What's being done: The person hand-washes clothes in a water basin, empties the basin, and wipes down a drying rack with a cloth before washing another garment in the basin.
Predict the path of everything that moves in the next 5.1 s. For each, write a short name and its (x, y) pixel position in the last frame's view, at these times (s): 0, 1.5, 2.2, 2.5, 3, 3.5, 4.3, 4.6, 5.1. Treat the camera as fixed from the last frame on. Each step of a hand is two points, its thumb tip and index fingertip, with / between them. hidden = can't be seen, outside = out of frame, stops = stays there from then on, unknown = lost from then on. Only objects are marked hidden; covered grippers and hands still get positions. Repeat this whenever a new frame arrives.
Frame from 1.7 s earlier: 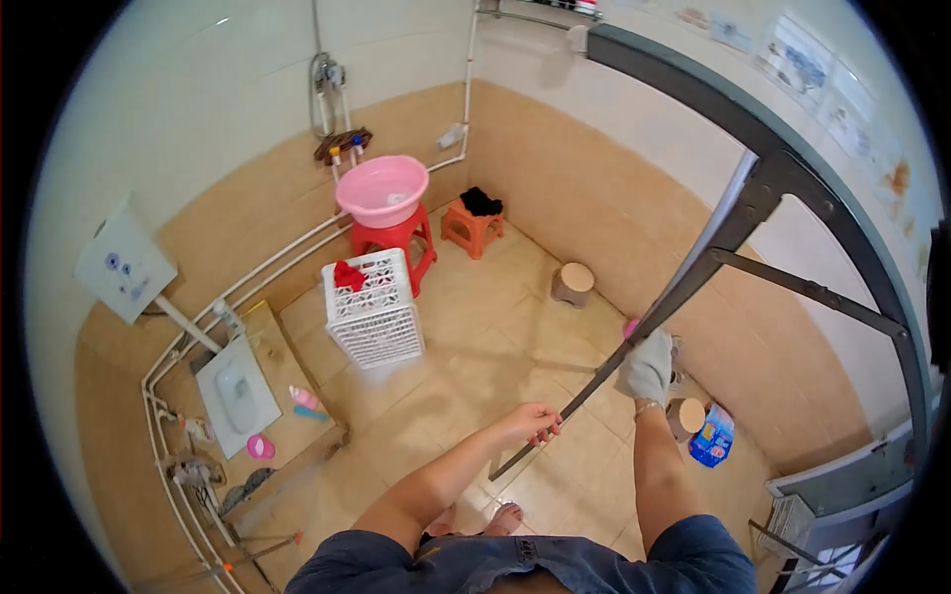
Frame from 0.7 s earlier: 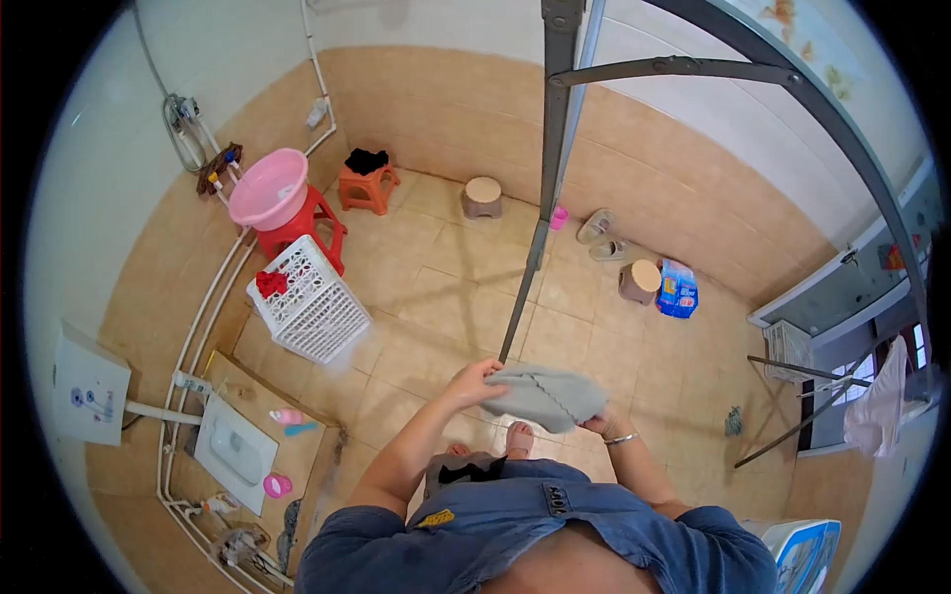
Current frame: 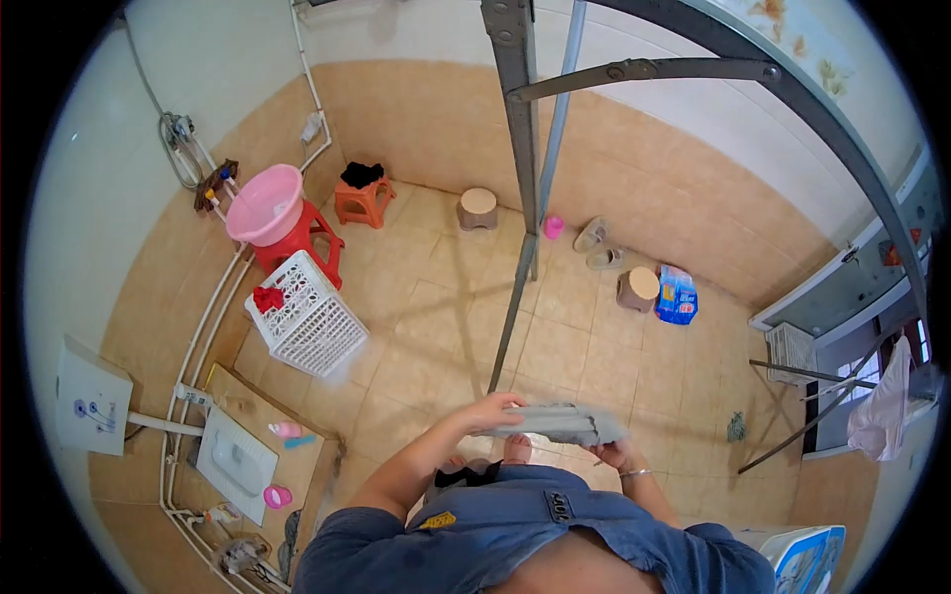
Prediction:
gray metal drying rack: (530, 215) (528, 191) (499, 171) (515, 182) (395, 354) stops
gray wiping cloth: (553, 423) (529, 244) (516, 239) (516, 239) (516, 239) (516, 239) (516, 239) (516, 239) hidden
left hand: (523, 420)/(527, 408) (514, 258)/(535, 272) (504, 202)/(511, 194) (504, 209)/(518, 211) (362, 368)/(365, 369) (333, 451)/(337, 452) (293, 397)/(298, 400) (277, 364)/(282, 366) (301, 315)/(305, 319)
right hand: (602, 419)/(587, 420) (781, 156)/(811, 99) (856, 160)/(865, 114) (831, 144)/(839, 101) (775, 205)/(794, 186) (462, 339)/(469, 328) (342, 288)/(351, 286) (351, 267)/(359, 267) (381, 198)/(386, 201)

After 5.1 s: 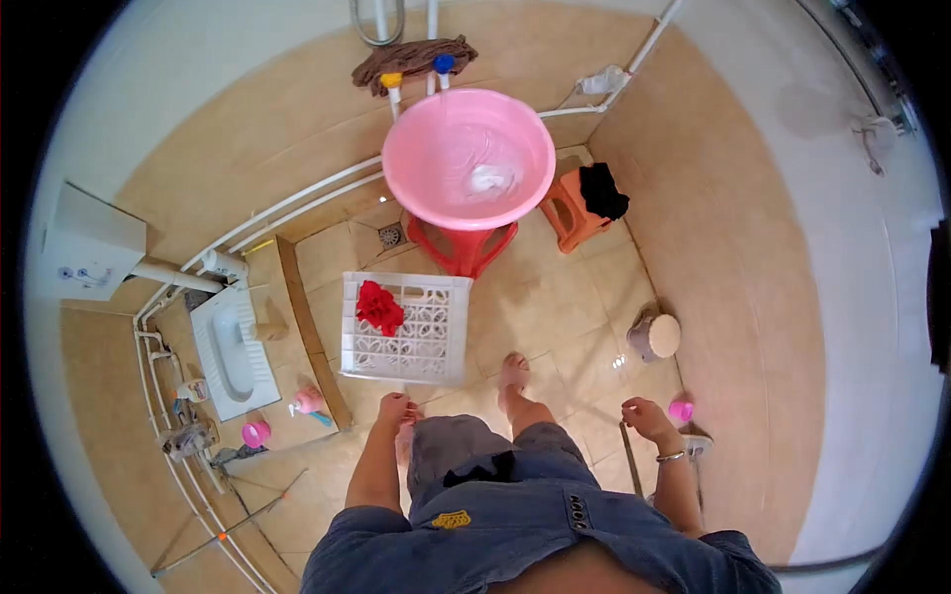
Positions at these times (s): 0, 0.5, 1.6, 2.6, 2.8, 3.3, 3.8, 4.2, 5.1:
small white garment: (490, 180) (490, 180) (490, 180) (490, 180) (490, 180) (448, 176) (457, 186) (455, 160) (466, 162)
left hand: (409, 396)/(410, 398) (419, 272)/(438, 262) (344, 212)/(344, 197) (369, 161)/(369, 150) (419, 177)/(427, 177) (438, 186)/(449, 183) (454, 194)/(450, 205) (445, 161)/(449, 165) (439, 176)/(449, 189)
right hand: (622, 413)/(622, 411) (593, 276)/(589, 280) (376, 165)/(369, 171) (359, 140)/(371, 150) (434, 142)/(439, 152) (446, 166)/(450, 166) (477, 165)/(479, 162) (470, 150)/(473, 157) (478, 142)/(484, 148)

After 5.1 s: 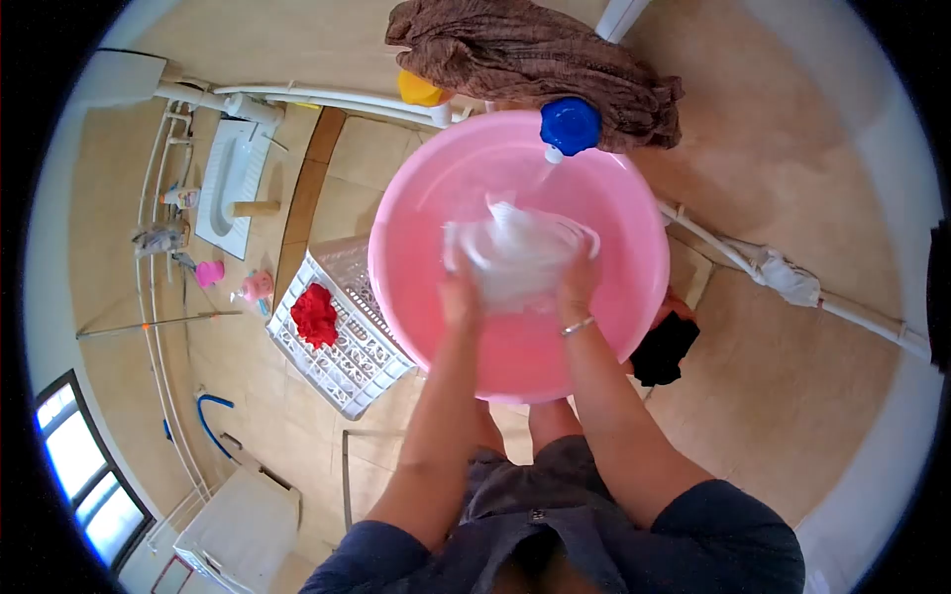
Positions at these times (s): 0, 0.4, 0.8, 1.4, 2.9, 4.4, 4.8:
small white garment: (517, 255) (498, 264) (465, 279) (504, 247) (496, 264) (512, 260) (481, 287)
left hand: (460, 252)/(472, 263) (474, 256)/(462, 268) (461, 246)/(486, 254) (508, 321)/(517, 276) (476, 265)/(489, 277) (471, 289)/(475, 285) (472, 262)/(489, 257)
right hand: (563, 238)/(570, 241) (521, 227)/(538, 204) (524, 246)/(523, 219) (602, 238)/(597, 214) (528, 265)/(541, 254) (561, 224)/(571, 230) (470, 302)/(489, 293)

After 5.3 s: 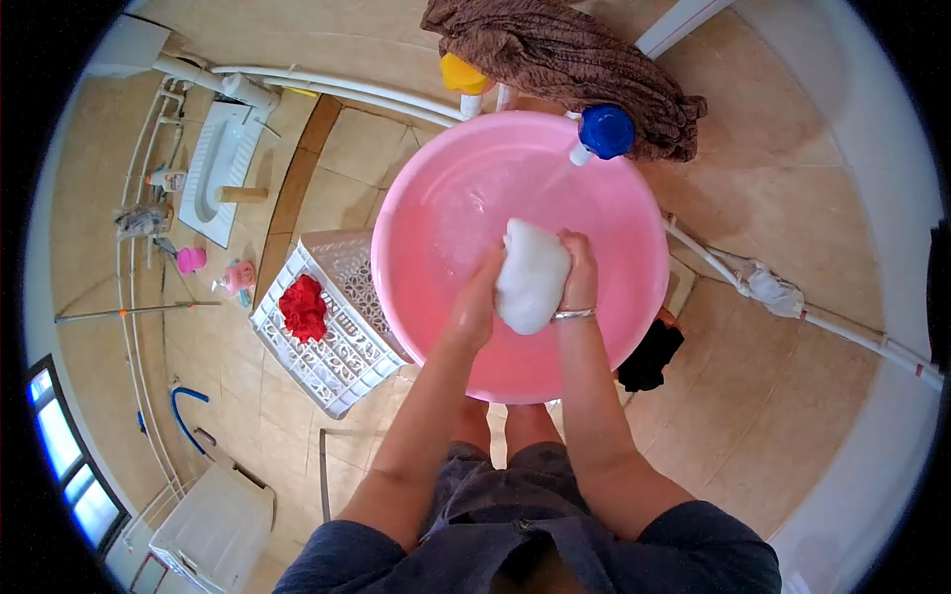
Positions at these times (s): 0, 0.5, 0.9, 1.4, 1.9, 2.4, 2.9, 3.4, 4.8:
small white garment: (530, 276) (508, 317) (532, 188) (551, 181) (557, 187) (559, 212) (556, 190) (573, 211) (555, 203)
left hand: (497, 253)/(521, 252) (517, 263)/(542, 265) (507, 162)/(513, 166) (525, 114)/(542, 133) (539, 151)/(565, 161) (589, 201)/(586, 202) (572, 194)/(554, 165) (529, 171)/(533, 199) (549, 179)/(572, 187)
right hand: (556, 234)/(555, 236) (492, 343)/(505, 324) (562, 152)/(560, 155) (543, 190)/(550, 164) (570, 164)/(577, 152) (591, 136)/(566, 144) (558, 141)/(556, 138) (605, 200)/(617, 185) (618, 165)/(598, 103)

